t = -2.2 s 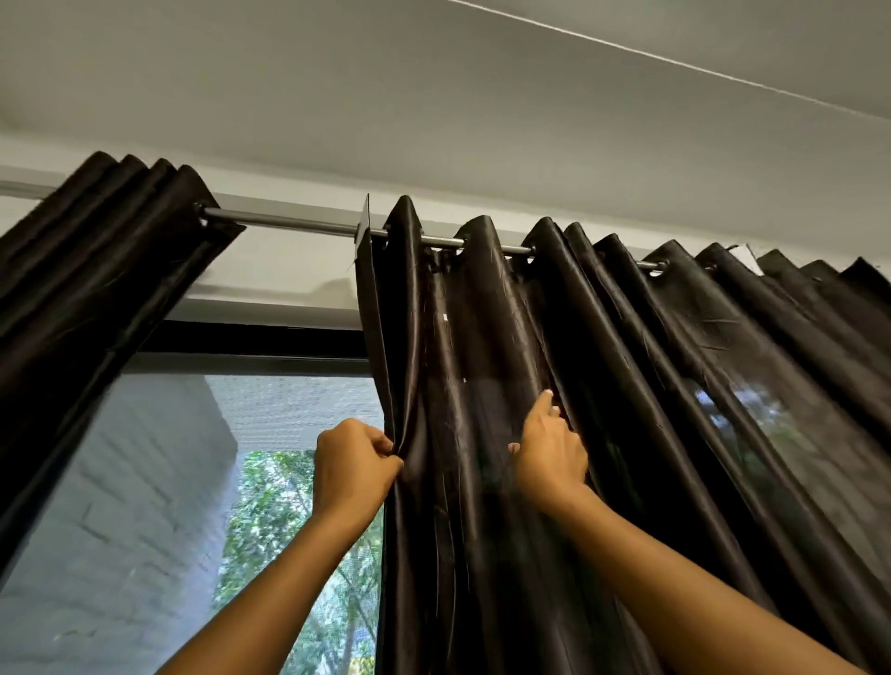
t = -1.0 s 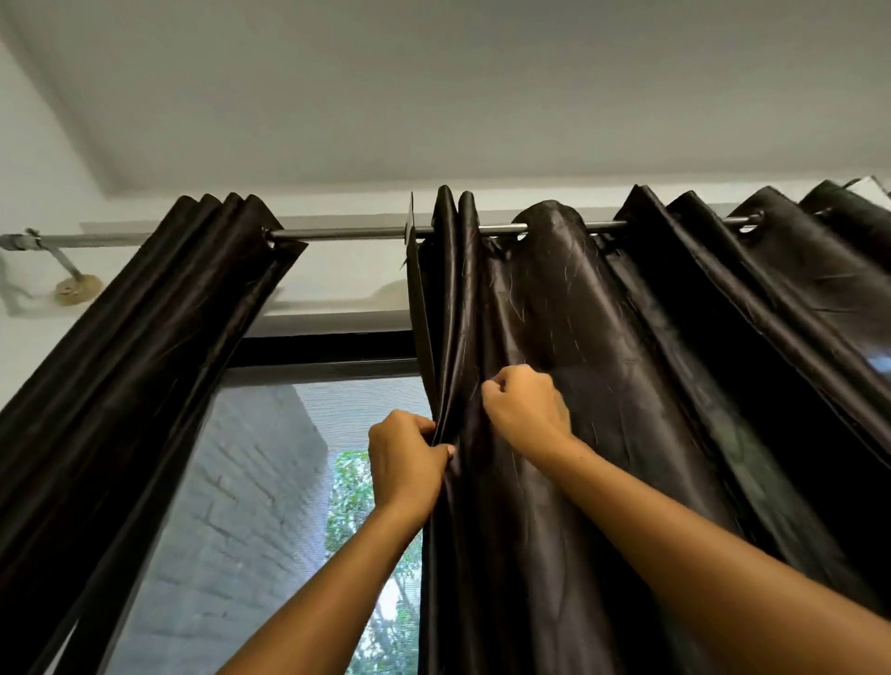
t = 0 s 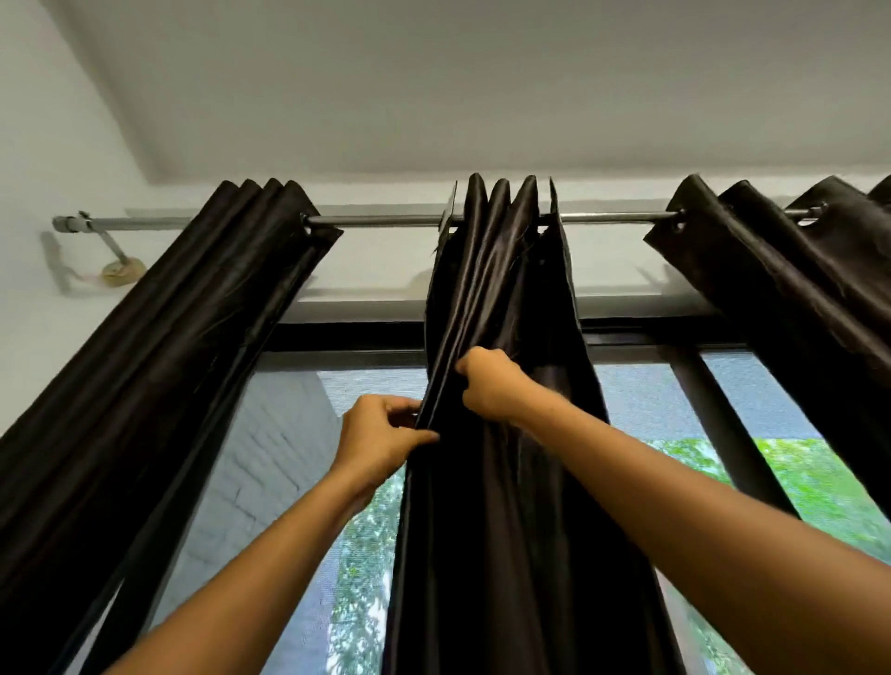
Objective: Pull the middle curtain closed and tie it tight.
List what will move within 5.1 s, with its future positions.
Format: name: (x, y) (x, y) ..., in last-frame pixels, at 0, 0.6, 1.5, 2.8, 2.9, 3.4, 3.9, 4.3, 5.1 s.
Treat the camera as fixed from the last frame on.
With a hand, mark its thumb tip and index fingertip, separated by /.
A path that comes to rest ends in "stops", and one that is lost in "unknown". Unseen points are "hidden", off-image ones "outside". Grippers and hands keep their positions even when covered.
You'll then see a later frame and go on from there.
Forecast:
dark brown curtain: (501, 452) (567, 409) (519, 383) (536, 440) (533, 454) (505, 650) outside outside outside
left hand: (434, 434)/(442, 410) (513, 336)/(516, 388) (468, 339)/(464, 328) (455, 482)/(457, 481) (444, 531)/(449, 526) outside outside outside outside
right hand: (468, 390)/(469, 393) (619, 353)/(611, 323) (547, 288)/(539, 287) (584, 441)/(579, 455) (582, 457)/(573, 468) outside outside outside outside

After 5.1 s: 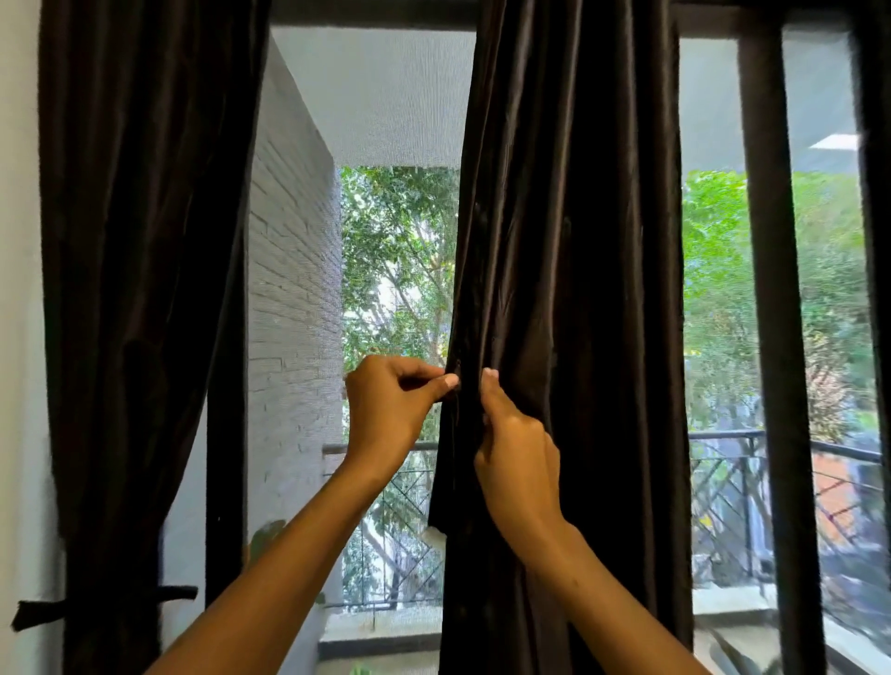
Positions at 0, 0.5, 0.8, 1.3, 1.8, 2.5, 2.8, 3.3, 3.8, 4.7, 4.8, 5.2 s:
dark brown curtain: (571, 334) (572, 336) (591, 347) (590, 352) (595, 356) (598, 347) (605, 348) (605, 349) (611, 354) (604, 354) (603, 347) (590, 351)
dark fabric tie with white ends: (441, 494) (417, 485) (444, 482) (417, 490) (450, 505) (463, 496) (478, 502) (470, 497) (466, 507) (472, 505) (466, 505) (472, 511)
left hand: (456, 374)/(447, 369) (453, 387)/(438, 377) (474, 390)/(466, 380) (467, 395)/(455, 382) (488, 393)/(481, 384) (498, 393)/(482, 386) (517, 391)/(509, 389) (514, 394)/(501, 385) (529, 390)/(512, 385) (535, 392)/(514, 389) (526, 395)/(507, 388) (529, 403)/(515, 395)
right hand: (495, 430)/(485, 351) (495, 409)/(552, 348) (506, 461)/(482, 367) (509, 404)/(581, 369) (517, 447)/(496, 384) (519, 399)/(587, 362) (543, 442)/(519, 373) (565, 420)/(611, 351) (517, 431)/(512, 392) (537, 449)/(511, 398) (542, 435)/(541, 394) (574, 432)/(563, 371)

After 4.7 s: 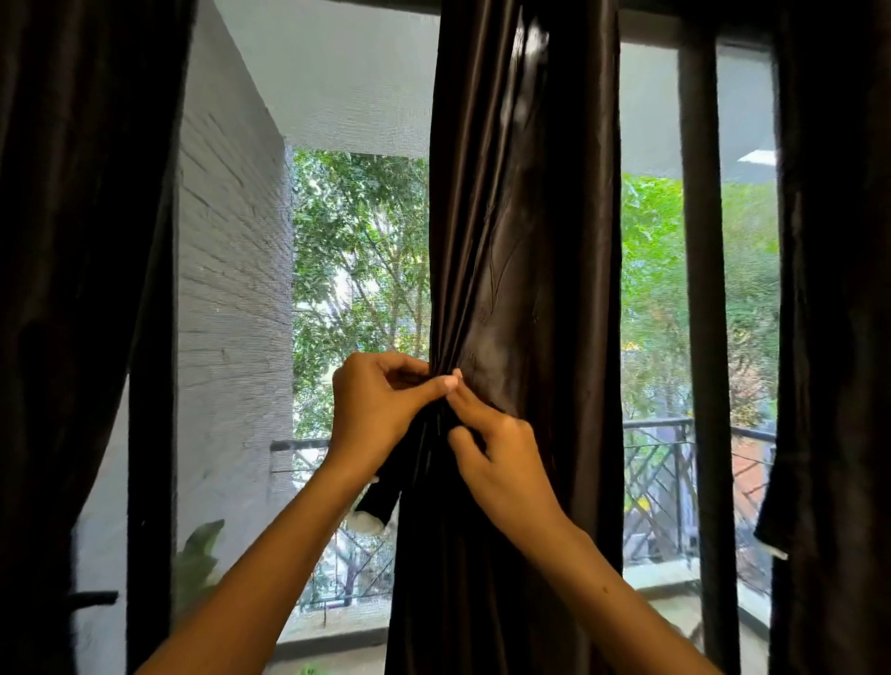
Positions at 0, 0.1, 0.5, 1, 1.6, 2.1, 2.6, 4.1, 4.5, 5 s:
dark brown curtain: (522, 334) (522, 328) (510, 332) (498, 330) (507, 329) (498, 320) (526, 322) (497, 313) (467, 305) (492, 311)
left hand: (455, 373)/(435, 370) (447, 376)/(428, 369) (448, 384)/(434, 376) (446, 371)/(428, 369) (437, 373)/(432, 370) (434, 371)/(420, 371) (437, 368)/(425, 367) (455, 368)/(437, 366) stops
right hand: (453, 429)/(432, 379) (461, 416)/(464, 375) (495, 413)/(485, 353) (436, 430)/(424, 377) (465, 427)/(443, 353) (454, 382)/(527, 343) (467, 403)/(452, 359) (503, 392)/(543, 334) (481, 415)/(464, 375) (523, 367)/(551, 337)

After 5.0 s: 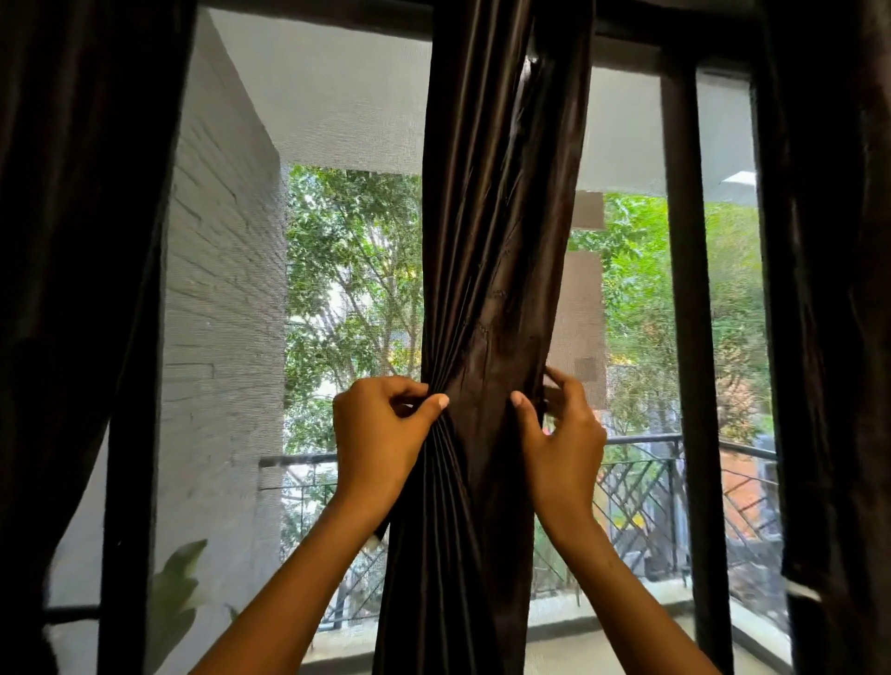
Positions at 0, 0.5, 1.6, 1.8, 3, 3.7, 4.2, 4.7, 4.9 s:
dark brown curtain: (484, 334) (464, 337) (459, 340) (459, 352) (444, 358) (456, 336) (473, 343) (488, 337) (476, 333)
dark fabric tie with white ends: (383, 526) (403, 526) (522, 439) (488, 430) (457, 401) (477, 408) (473, 396) (485, 393) (473, 396)
left hand: (446, 389)/(431, 382) (454, 392)/(443, 387) (462, 398)/(440, 383) (462, 403)/(448, 391) (451, 406)/(453, 395) (456, 398)/(453, 405) (453, 404)/(461, 360) (482, 381)/(468, 380) (456, 378)/(446, 354)
right hand: (515, 389)/(542, 360) (468, 437)/(456, 397) (493, 414)/(519, 404) (506, 390)/(495, 391) (475, 388)/(474, 379) (479, 406)/(476, 382) (493, 427)/(503, 383) (518, 385)/(520, 396) (514, 389)/(521, 409)

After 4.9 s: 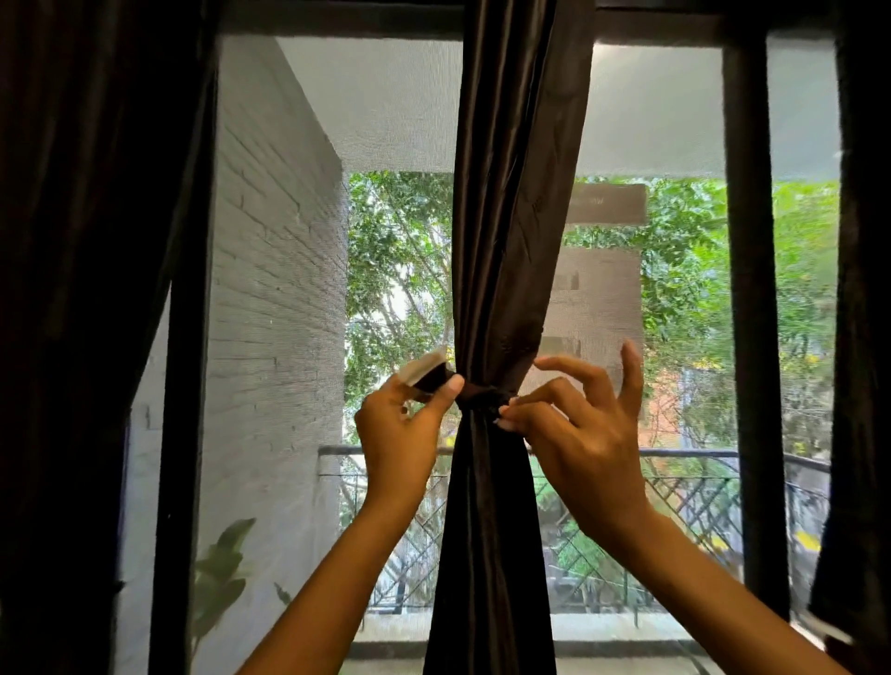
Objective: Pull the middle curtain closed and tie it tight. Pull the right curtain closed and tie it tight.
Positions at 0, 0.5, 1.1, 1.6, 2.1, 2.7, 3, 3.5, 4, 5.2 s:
dark brown curtain: (496, 334) outside stops
dark brown curtain: (863, 348) (863, 348) (863, 348) (863, 348) (863, 348) outside outside outside outside outside
dark fabric tie with white ends: (476, 397) (485, 406) (467, 406) (502, 405) stops
left hand: (461, 378)/(448, 355) (459, 384)/(460, 379) (440, 393)/(437, 377) (783, 253)/(774, 228) outside outside outside outside outside outside
right hand: (514, 392)/(524, 412) (542, 428)/(535, 425) (576, 429)/(546, 387) outside outside outside outside outside outside outside

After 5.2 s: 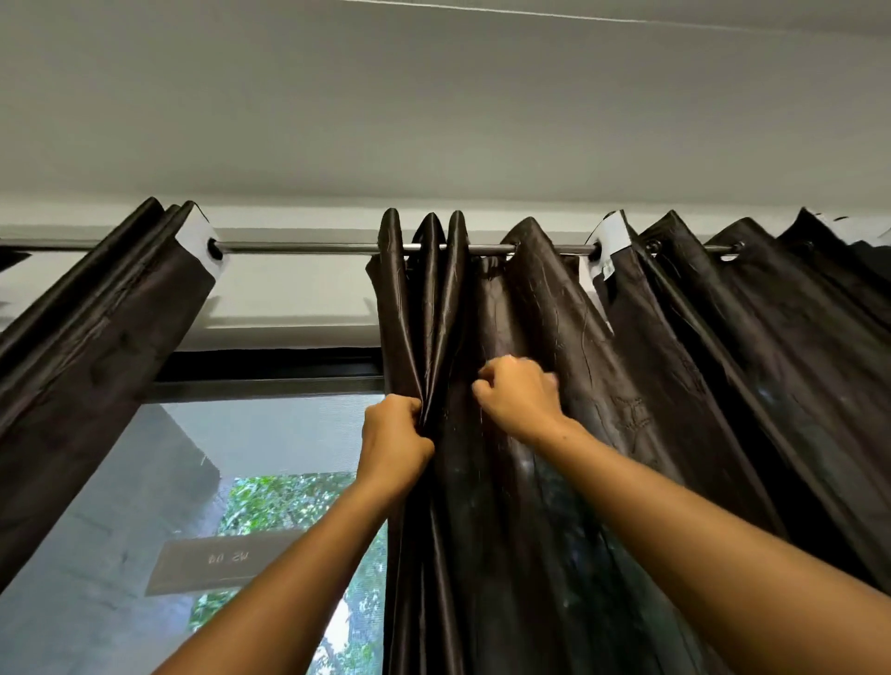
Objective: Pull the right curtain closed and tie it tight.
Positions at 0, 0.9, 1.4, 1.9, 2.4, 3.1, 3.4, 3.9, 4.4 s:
dark brown curtain: (501, 452) (444, 450) (407, 443) (415, 555) outside outside outside outside outside
left hand: (423, 445)/(433, 426) (398, 450)/(416, 420) (377, 457)/(388, 426) outside outside outside outside unknown
right hand: (479, 383)/(484, 387) (423, 387)/(403, 385) (434, 413)/(457, 343) (455, 617)/(446, 565) outside outside unknown

